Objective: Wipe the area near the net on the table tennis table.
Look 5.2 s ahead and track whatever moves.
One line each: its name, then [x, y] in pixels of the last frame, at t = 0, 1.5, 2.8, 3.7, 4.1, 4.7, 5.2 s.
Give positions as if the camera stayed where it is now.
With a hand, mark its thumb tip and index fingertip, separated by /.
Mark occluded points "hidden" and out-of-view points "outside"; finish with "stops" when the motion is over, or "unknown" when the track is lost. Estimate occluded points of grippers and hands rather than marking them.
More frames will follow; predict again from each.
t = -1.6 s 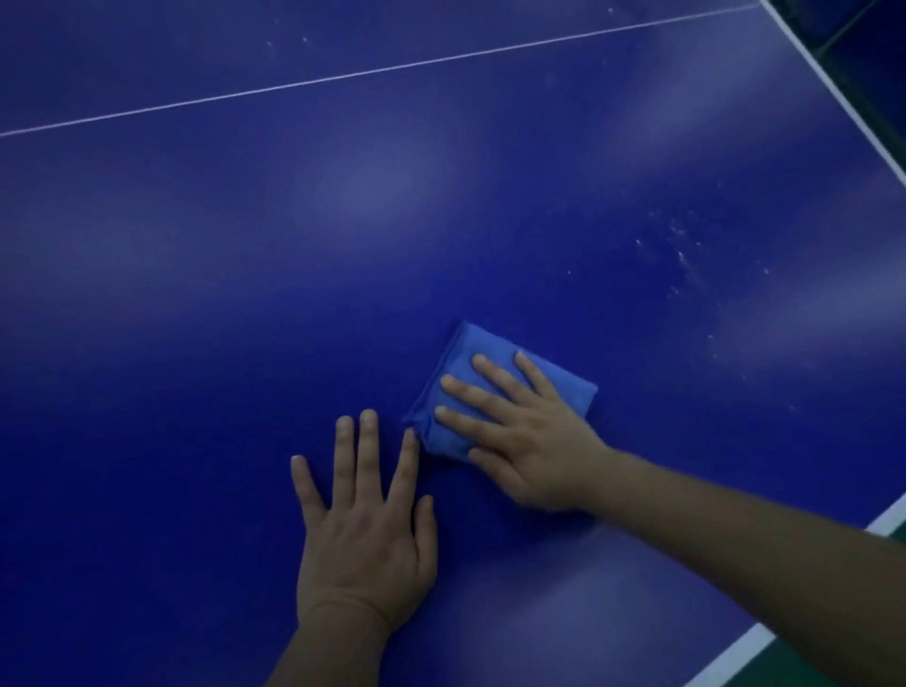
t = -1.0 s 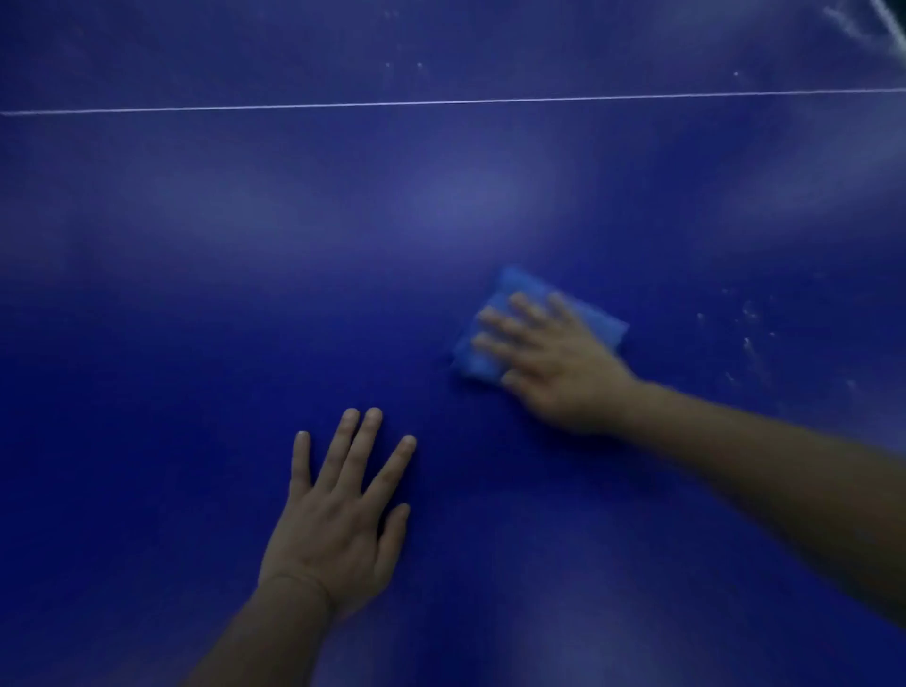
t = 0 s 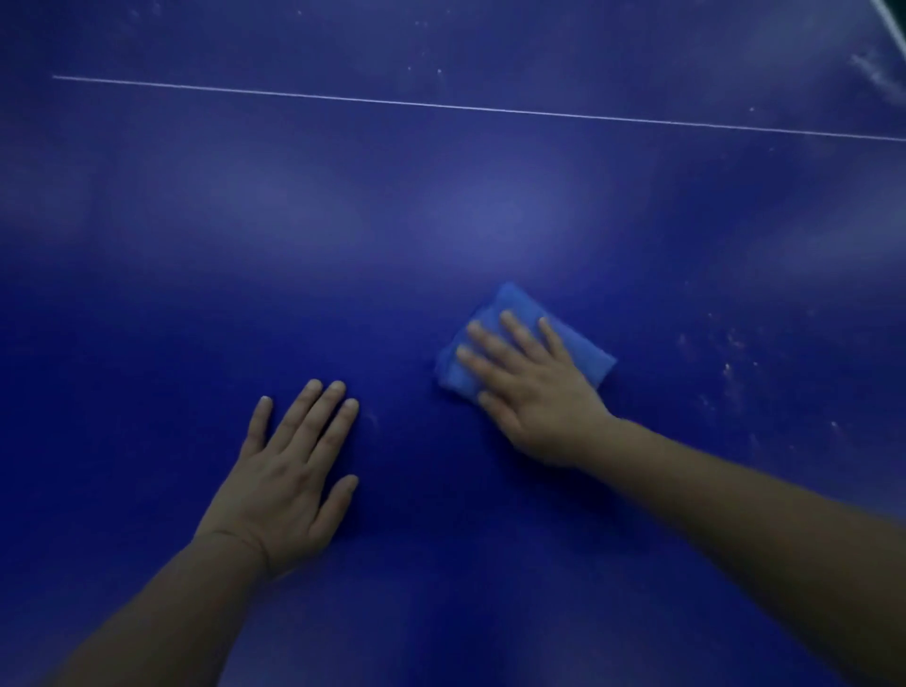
folded blue cloth: [524, 357] [521, 455] [676, 610] [625, 664] [639, 664] outside outside
left hand: [350, 474]/[345, 404] [276, 519]/[242, 448] outside/[301, 662] outside/[298, 660] outside/[551, 665] outside/[699, 631] outside/[696, 631]
right hand: [486, 390]/[470, 349] [476, 497]/[454, 440] [616, 579]/[643, 525] outside/[561, 609] outside/[573, 625] outside/[788, 660] outside/[899, 634]

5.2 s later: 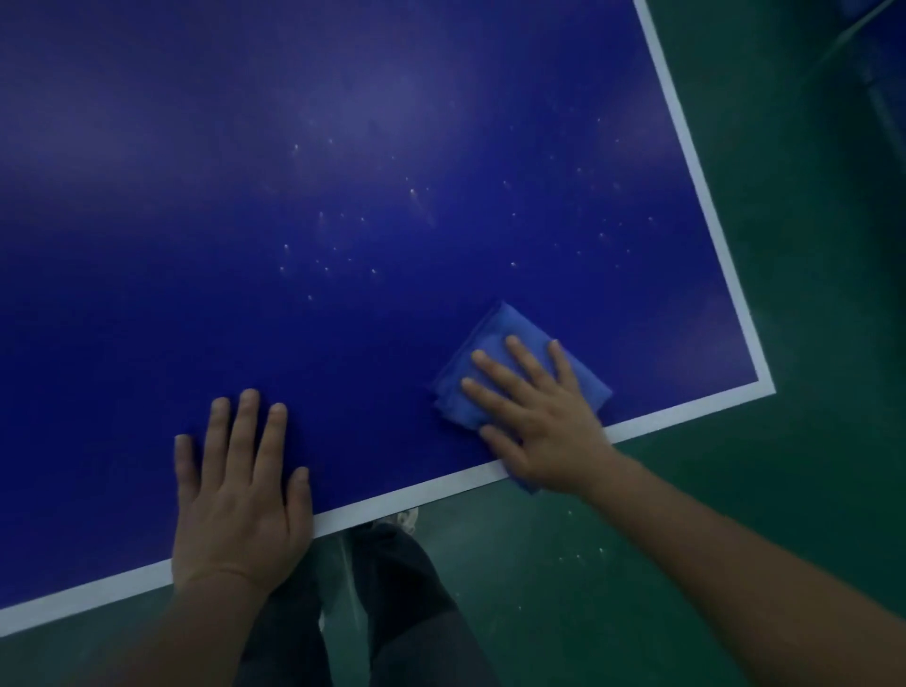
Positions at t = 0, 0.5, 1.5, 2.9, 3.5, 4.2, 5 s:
folded blue cloth: [521, 390] [649, 362] [620, 365] [330, 275] [438, 278] [546, 288] [309, 359]
left hand: [297, 467]/[265, 408] [294, 466]/[263, 407] [297, 466]/[266, 407] [293, 467]/[248, 405] [294, 464]/[252, 405] [297, 460]/[254, 403] [268, 461]/[241, 411]
right hand: [485, 421]/[470, 371] [604, 361]/[615, 314] [583, 342]/[610, 310] [289, 298]/[278, 260] [397, 296]/[391, 252] [501, 278]/[518, 240] [275, 410]/[253, 361]

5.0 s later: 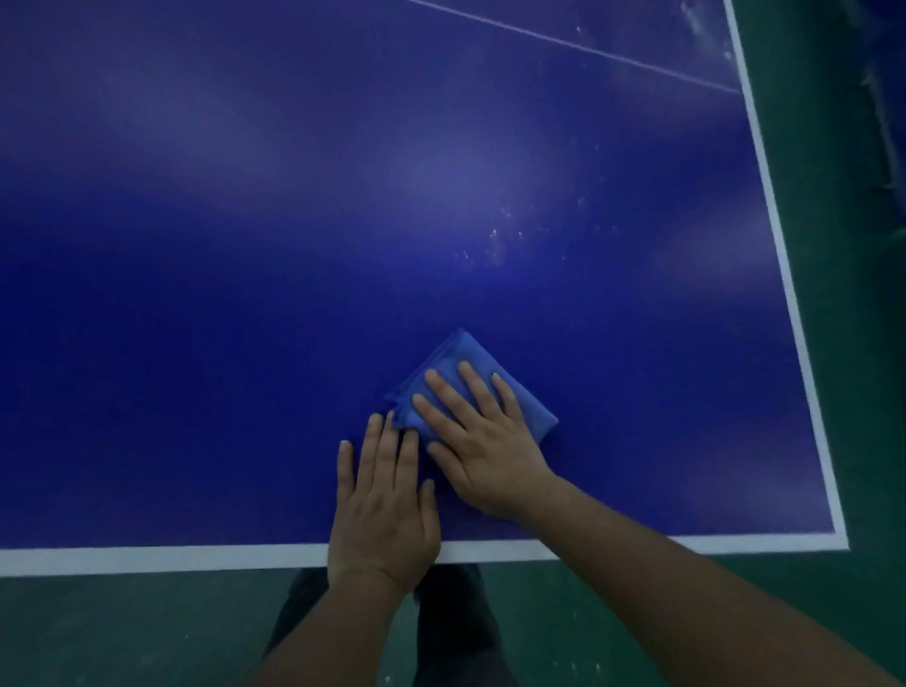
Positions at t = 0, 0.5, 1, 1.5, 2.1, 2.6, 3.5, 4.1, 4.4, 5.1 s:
folded blue cloth: [471, 404] [435, 361] [453, 249] [477, 240] [420, 144] [340, 107] [501, 82] [479, 153] [577, 75] [565, 145]
left hand: [421, 481]/[401, 430] [366, 343]/[332, 305] [376, 271]/[349, 238] [374, 272]/[340, 237] [375, 272]/[350, 247] [372, 273]/[348, 252] [374, 268]/[348, 249] [375, 268]/[349, 245] [374, 276]/[348, 243] [373, 280]/[347, 241]
right hand: [434, 439]/[423, 392] [402, 415]/[373, 378] [423, 277]/[405, 242] [443, 266]/[430, 232] [396, 175]/[379, 148] [310, 133]/[283, 102] [464, 74]/[465, 55] [457, 179]/[441, 150] [546, 63]/[554, 41] [530, 138]/[538, 111]

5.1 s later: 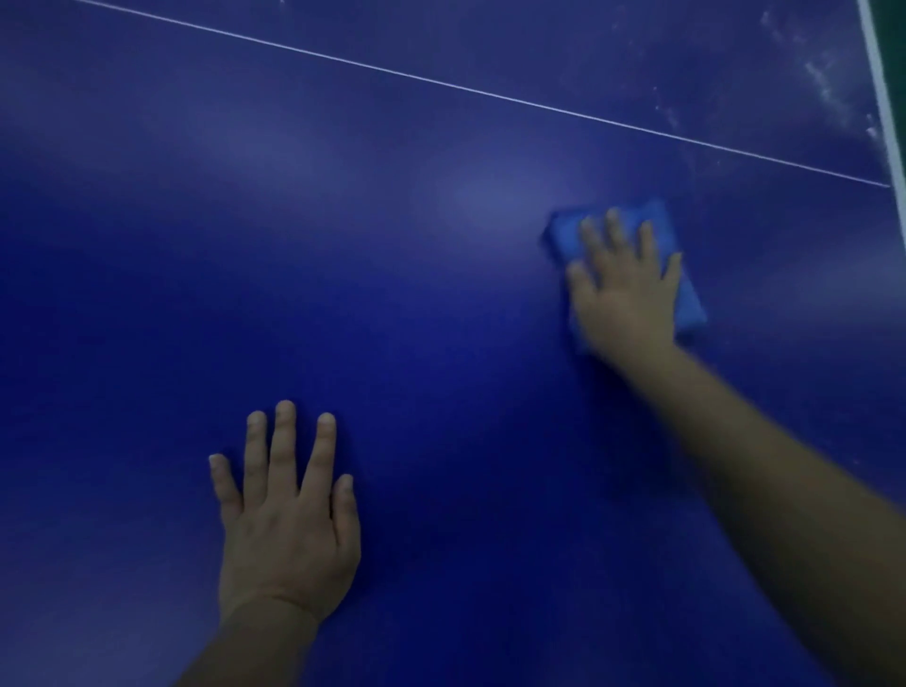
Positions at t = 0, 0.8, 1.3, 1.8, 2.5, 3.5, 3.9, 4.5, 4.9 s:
folded blue cloth: [624, 273] [565, 464] [597, 497] [535, 558] [764, 623] outside [800, 587] outside outside
left hand: [339, 475]/[313, 414] [350, 474]/[315, 411] [359, 475]/[341, 409] [367, 484]/[349, 413] [384, 495]/[373, 425] [606, 491]/[547, 418] [602, 489]/[545, 417] stops
right hand: [575, 263]/[589, 222] [519, 509]/[500, 455] [538, 510]/[541, 453] [480, 588]/[479, 522] [703, 602]/[718, 538] [841, 595]/[848, 536] [755, 616]/[742, 560] outside outside

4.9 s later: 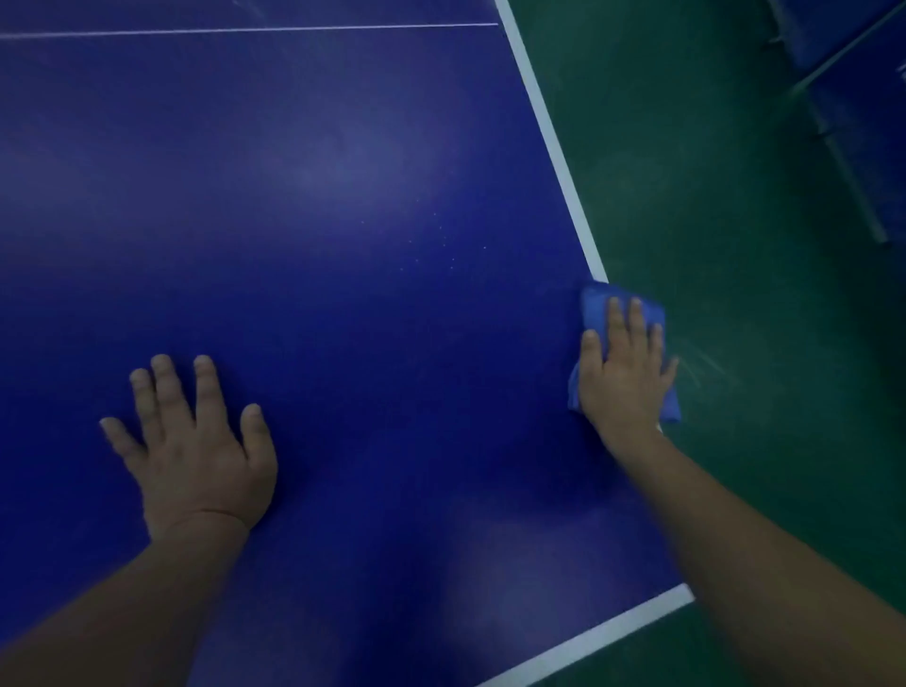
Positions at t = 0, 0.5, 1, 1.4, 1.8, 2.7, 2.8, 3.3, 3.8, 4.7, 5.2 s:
folded blue cloth: [623, 353] [625, 370] [511, 451] [472, 312] [478, 354] [292, 334] [381, 255] [380, 290] [224, 313] [526, 170] [479, 150]
left hand: [248, 405]/[191, 361] [248, 405]/[189, 361] [244, 406]/[187, 361] [238, 405]/[179, 359] [242, 404]/[192, 360] [234, 407]/[178, 370] [235, 405]/[181, 365] [238, 407]/[187, 368] [237, 409]/[185, 374] [230, 386]/[167, 345] [249, 298]/[199, 263]
right hand: [591, 331]/[616, 297] [596, 349]/[626, 318] [458, 483]/[463, 428] [432, 331]/[428, 286] [434, 370]/[436, 324] [245, 363]/[221, 322] [342, 263]/[332, 224] [346, 307]/[328, 272] [184, 356]/[148, 320] [488, 154]/[500, 124] [442, 130]/[456, 101]

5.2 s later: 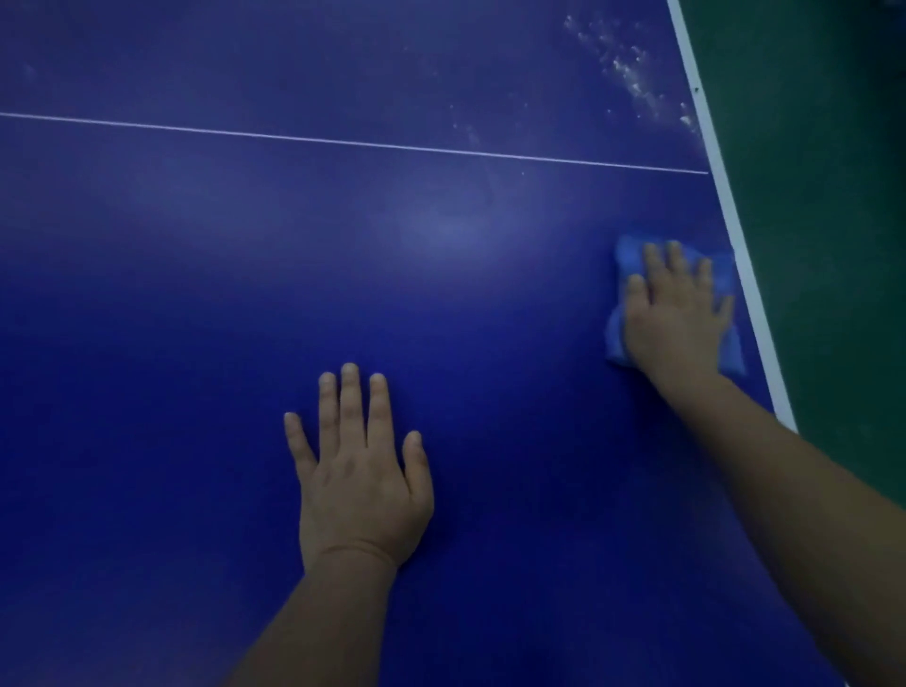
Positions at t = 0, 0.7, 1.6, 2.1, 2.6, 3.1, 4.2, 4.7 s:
folded blue cloth: [674, 306] [710, 200] [609, 244] [618, 248] [329, 250] [334, 367] outside outside
left hand: [409, 432]/[367, 378] [407, 441]/[370, 383] [405, 440]/[367, 379] [409, 440]/[369, 387] [247, 551]/[197, 484] [154, 642]/[115, 580] outside outside
right hand: [638, 279]/[655, 248] [684, 174]/[703, 153] [581, 224]/[571, 200] [583, 234]/[584, 219] [285, 261]/[266, 223] [323, 405]/[279, 369] outside outside

